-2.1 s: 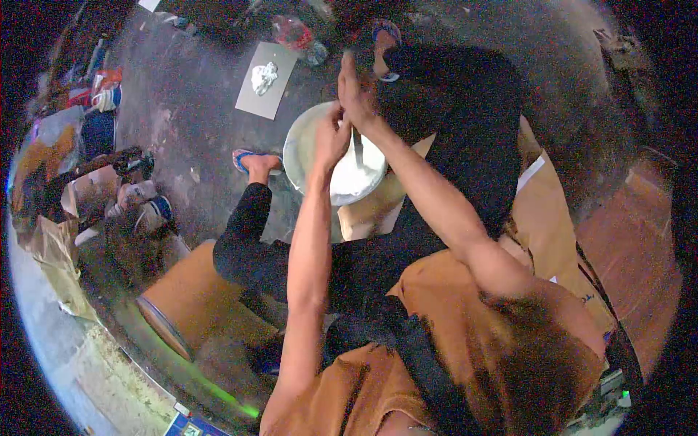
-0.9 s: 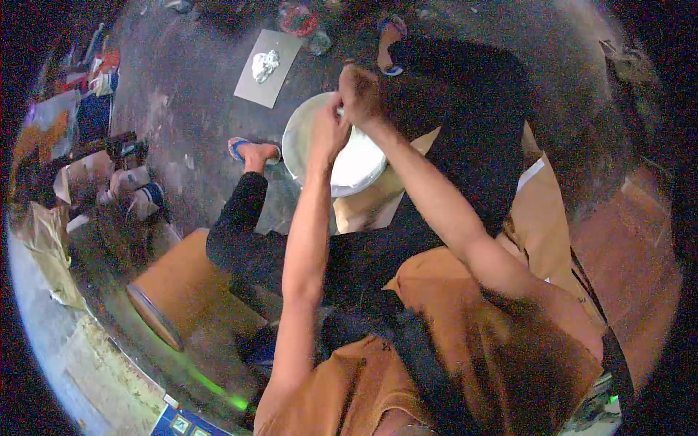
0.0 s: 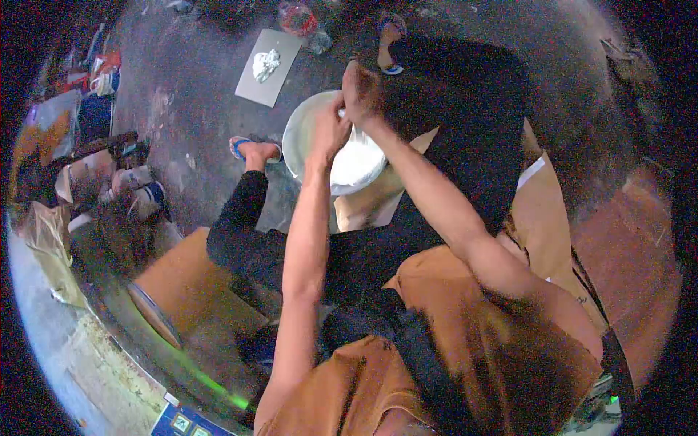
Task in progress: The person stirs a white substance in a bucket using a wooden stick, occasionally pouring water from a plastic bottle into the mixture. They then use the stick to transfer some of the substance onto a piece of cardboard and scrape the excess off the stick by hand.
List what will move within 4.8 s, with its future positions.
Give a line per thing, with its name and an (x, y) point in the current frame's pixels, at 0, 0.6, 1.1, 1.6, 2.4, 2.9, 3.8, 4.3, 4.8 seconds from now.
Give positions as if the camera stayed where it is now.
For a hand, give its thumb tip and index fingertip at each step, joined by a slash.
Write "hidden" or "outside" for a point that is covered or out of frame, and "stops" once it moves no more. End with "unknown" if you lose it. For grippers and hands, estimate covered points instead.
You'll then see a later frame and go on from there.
wooden stirring stick: (344, 112) (360, 137) (353, 133) hidden hidden hidden (342, 112) (353, 144) (357, 141)
left hand: (355, 104)/(350, 101) (360, 99)/(357, 94) (354, 95)/(349, 94) (342, 97)/(337, 94) (345, 94)/(338, 93) (341, 106)/(334, 104) (345, 107)/(339, 105) (346, 109)/(342, 101) (353, 101)/(349, 98)
right hand: (347, 67)/(346, 79) (352, 53)/(355, 58) (341, 52)/(351, 48) (342, 64)/(343, 76) (357, 62)/(345, 83) (348, 73)/(338, 89) (348, 68)/(340, 94) (335, 62)/(335, 81) (355, 45)/(344, 80)

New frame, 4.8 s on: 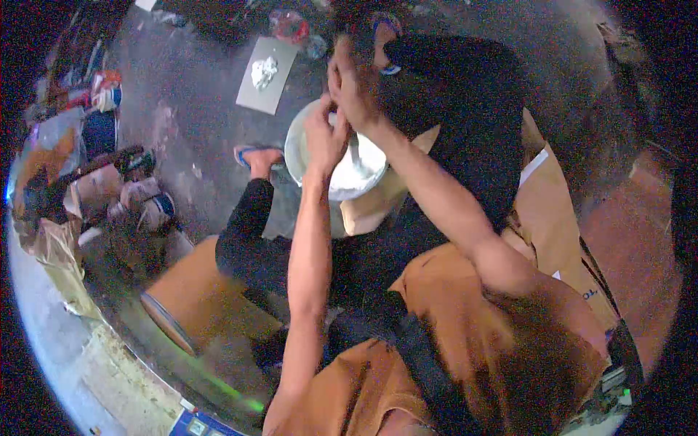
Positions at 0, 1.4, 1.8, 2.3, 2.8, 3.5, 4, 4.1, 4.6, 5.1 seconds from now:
wooden stirring stick: (353, 144) hidden hidden hidden (339, 123) (348, 140) (338, 120) (336, 117) (352, 135) (360, 140)
right hand: (343, 51)/(337, 86) (329, 68)/(330, 88) (338, 63)/(335, 63) (354, 69)/(340, 91) (332, 78)/(335, 84) (340, 53)/(337, 73) (333, 69)/(332, 83) (329, 79)/(333, 77) (334, 74)/(340, 79) (339, 61)/(344, 66)

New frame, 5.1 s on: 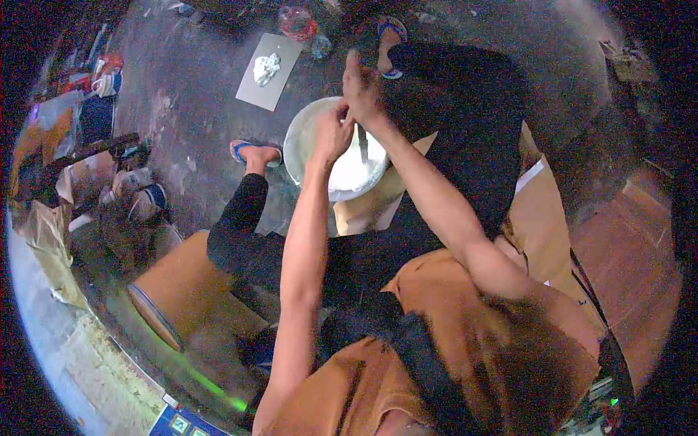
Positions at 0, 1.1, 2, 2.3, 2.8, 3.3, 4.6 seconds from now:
wooden stirring stick: (362, 140) (354, 136) (365, 132) (351, 137) (351, 140) (348, 147) (340, 116)
left hand: (355, 108)/(352, 101) (360, 86)/(358, 80) (359, 96)/(358, 89) (361, 88)/(359, 83) (359, 91)/(357, 92) (356, 100)/(352, 98) (350, 104)/(345, 100)
right hand: (348, 60)/(352, 66) (356, 42)/(362, 48) (355, 48)/(356, 62) (374, 31)/(364, 52) (357, 43)/(350, 47) (375, 47)/(363, 69) (343, 66)/(346, 76)

